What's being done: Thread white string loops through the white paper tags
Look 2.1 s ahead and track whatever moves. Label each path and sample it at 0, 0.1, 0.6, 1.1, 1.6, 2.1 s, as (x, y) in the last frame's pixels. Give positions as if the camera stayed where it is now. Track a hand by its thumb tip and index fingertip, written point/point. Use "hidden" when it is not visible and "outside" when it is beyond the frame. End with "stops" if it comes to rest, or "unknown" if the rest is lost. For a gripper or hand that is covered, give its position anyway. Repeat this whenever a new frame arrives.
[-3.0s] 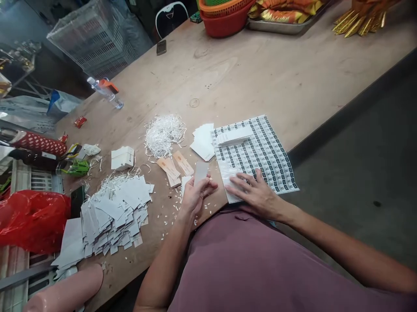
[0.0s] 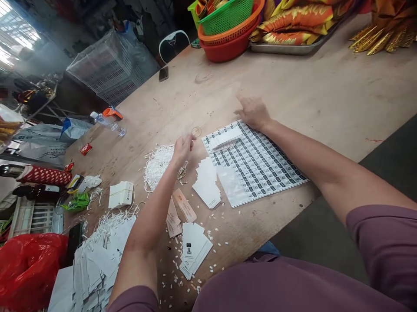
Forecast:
white paper tag: (187, 134) (178, 140) (196, 233) (165, 265) (172, 268) (186, 258)
small black sticker: hidden hidden hidden (183, 253) (189, 251) (182, 208)
left hand: (194, 134)/(195, 141) (193, 141)/(193, 146) (204, 229)/(221, 230) (188, 264)/(186, 254) (184, 274)/(196, 247) (192, 278)/(199, 257)
right hand: (233, 111)/(236, 98) (229, 114)/(231, 104) (215, 222)/(223, 213) (195, 260)/(196, 249) (192, 246)/(196, 246) (182, 236)/(184, 207)

